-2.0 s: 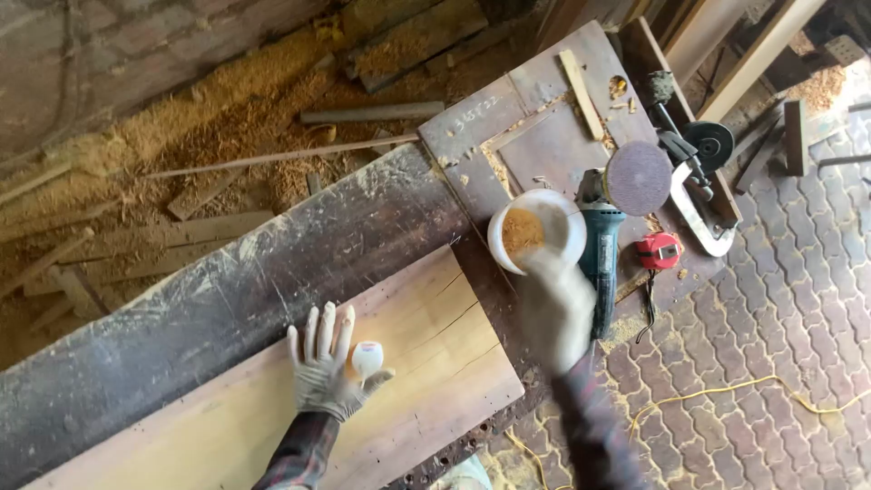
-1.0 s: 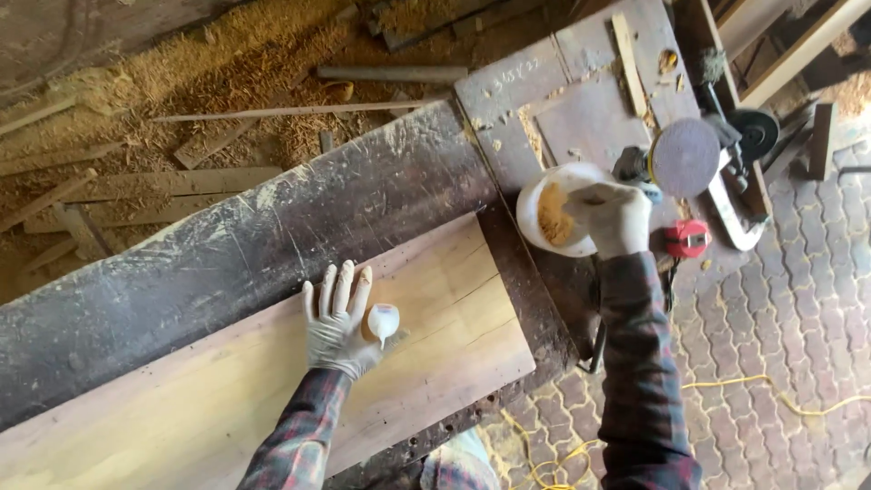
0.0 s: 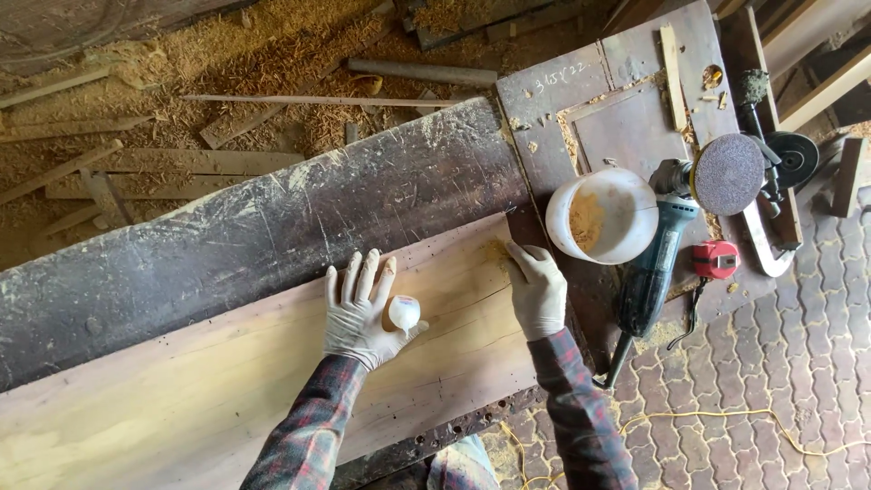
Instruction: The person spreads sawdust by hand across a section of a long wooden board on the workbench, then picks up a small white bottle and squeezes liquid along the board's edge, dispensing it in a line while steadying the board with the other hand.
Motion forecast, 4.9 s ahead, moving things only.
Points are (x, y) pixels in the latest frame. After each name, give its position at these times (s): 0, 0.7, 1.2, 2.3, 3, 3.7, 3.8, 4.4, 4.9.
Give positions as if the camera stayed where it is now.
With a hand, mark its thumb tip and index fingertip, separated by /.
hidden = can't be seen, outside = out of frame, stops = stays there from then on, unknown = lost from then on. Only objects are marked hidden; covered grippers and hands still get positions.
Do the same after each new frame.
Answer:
right hand: (508, 262)/(511, 242) (518, 245)/(519, 232) (509, 241)/(514, 234) (523, 275)/(498, 242) (492, 286)/(507, 249) (486, 279)/(504, 244) (486, 286)/(500, 252) (497, 278)/(518, 238) (491, 312)/(514, 269)

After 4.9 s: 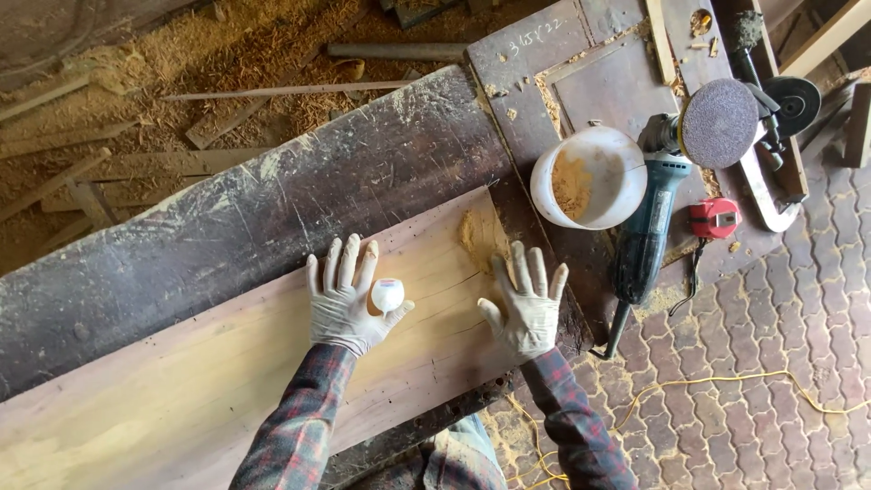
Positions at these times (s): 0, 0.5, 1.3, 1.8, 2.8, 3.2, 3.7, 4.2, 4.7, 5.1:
handful of sawdust: (480, 240) (476, 239) (482, 251) (493, 264) (491, 243) (487, 239) (497, 235) (494, 251) (496, 248) (499, 246)
left hand: (410, 304)/(370, 244) (411, 306)/(371, 243) (408, 306)/(360, 240) (510, 333)/(489, 276) (520, 304)/(505, 246) (477, 290)/(508, 248) (523, 304)/(491, 232) (523, 323)/(525, 274) (522, 298)/(495, 238) (505, 306)/(506, 248)
right hand: (478, 297)/(500, 251) (456, 269)/(481, 215) (531, 277)/(515, 245) (565, 271)/(525, 247) (548, 269)/(521, 244) stops

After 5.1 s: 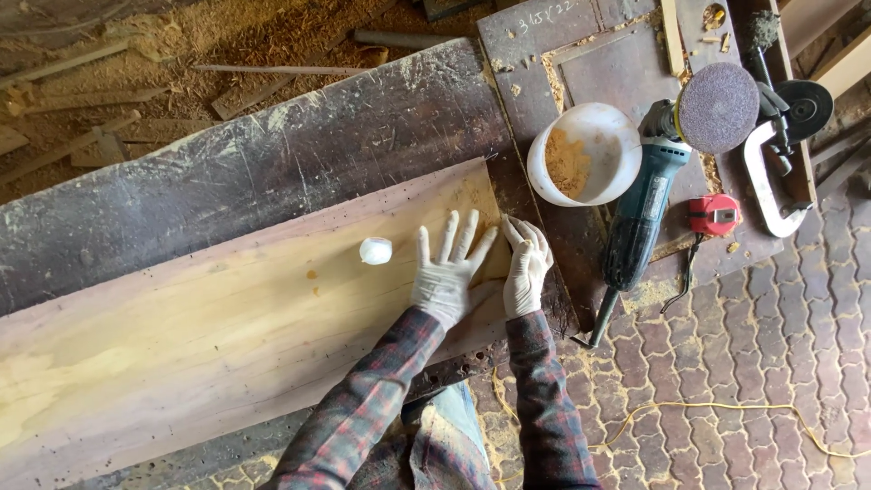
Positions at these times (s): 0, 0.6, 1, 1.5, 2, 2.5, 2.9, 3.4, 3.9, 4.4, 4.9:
handful of sawdust: (482, 225) (466, 235) (460, 235) (462, 234) (463, 229) (474, 225) (480, 221) (474, 219) (463, 223) stops
left hand: (485, 287)/(489, 228) (491, 304)/(459, 236) (489, 304)/(447, 238) (490, 300)/(465, 234) (496, 294)/(468, 228) (485, 298)/(466, 228) (476, 301)/(480, 232) (500, 279)/(488, 201) (457, 270)/(493, 222) (478, 315)/(486, 238) (489, 303)/(492, 230)

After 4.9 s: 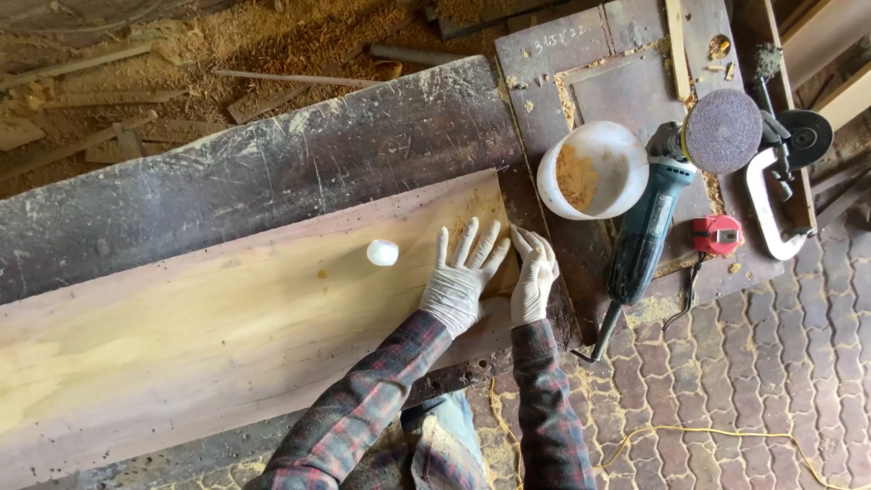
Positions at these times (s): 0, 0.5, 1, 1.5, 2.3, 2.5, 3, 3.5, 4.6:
handful of sawdust: (476, 233) (475, 227) (474, 228) (476, 231) (479, 235) (486, 246) (473, 236) (467, 237) (465, 247)
left hand: (499, 308)/(504, 237) (503, 288)/(506, 226) (469, 277)/(504, 238) (513, 259)/(492, 191) (469, 276)/(507, 231) (507, 265)/(482, 200) (507, 298)/(493, 228) (480, 294)/(509, 257) (484, 323)/(473, 250)

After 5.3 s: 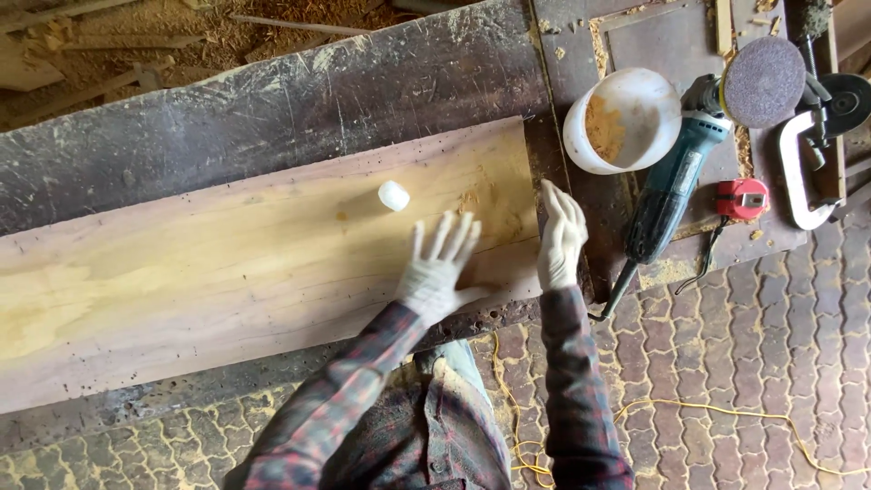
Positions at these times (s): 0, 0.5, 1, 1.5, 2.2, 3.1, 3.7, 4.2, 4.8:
handful of sawdust: (476, 208) (488, 223) (492, 224) (492, 220) (492, 220) (490, 220) (498, 218) (494, 216) (483, 216)
left hand: (491, 300)/(469, 221) (428, 321)/(419, 261) (432, 329)/(423, 265) (432, 326)/(420, 261) (431, 327)/(419, 260) (427, 328)/(419, 267) (427, 322)/(418, 264) (428, 324)/(415, 273) (425, 323)/(414, 264)
right hand: (558, 213)/(544, 182) (485, 279)/(513, 235) (446, 279)/(465, 232) (438, 289)/(451, 244) (443, 280)/(460, 235) (430, 263)/(437, 227) (447, 254)/(468, 210) (428, 269)/(437, 225) (449, 248)/(467, 206)

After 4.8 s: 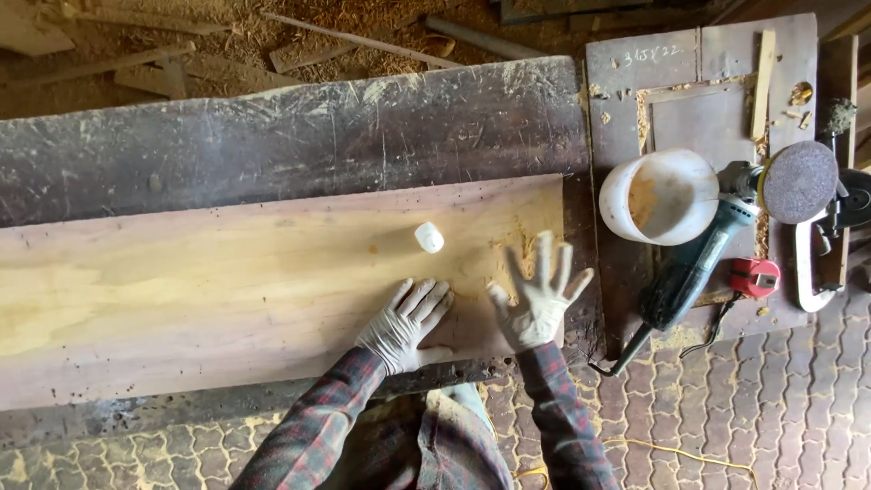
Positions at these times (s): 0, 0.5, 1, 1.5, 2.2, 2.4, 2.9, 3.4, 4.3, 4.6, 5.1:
handful of sawdust: (523, 256) (535, 263) (527, 255) (532, 249) (539, 257) stops
left hand: (451, 355)/(446, 293) (452, 356)/(446, 294) (450, 354)/(447, 292) (450, 354)/(445, 290) (448, 347)/(440, 294) (447, 341)/(435, 296) (445, 341)/(432, 304) (444, 336)/(434, 296) stops
right hand: (488, 285)/(509, 245) (467, 287)/(484, 246) (480, 289)/(494, 252) (475, 299)/(501, 257) (464, 300)/(485, 259) (447, 323)/(455, 282) (442, 308)/(453, 266) (440, 308)/(456, 270) (480, 304)/(515, 278) (471, 301)/(502, 272) (525, 286)/(544, 255)

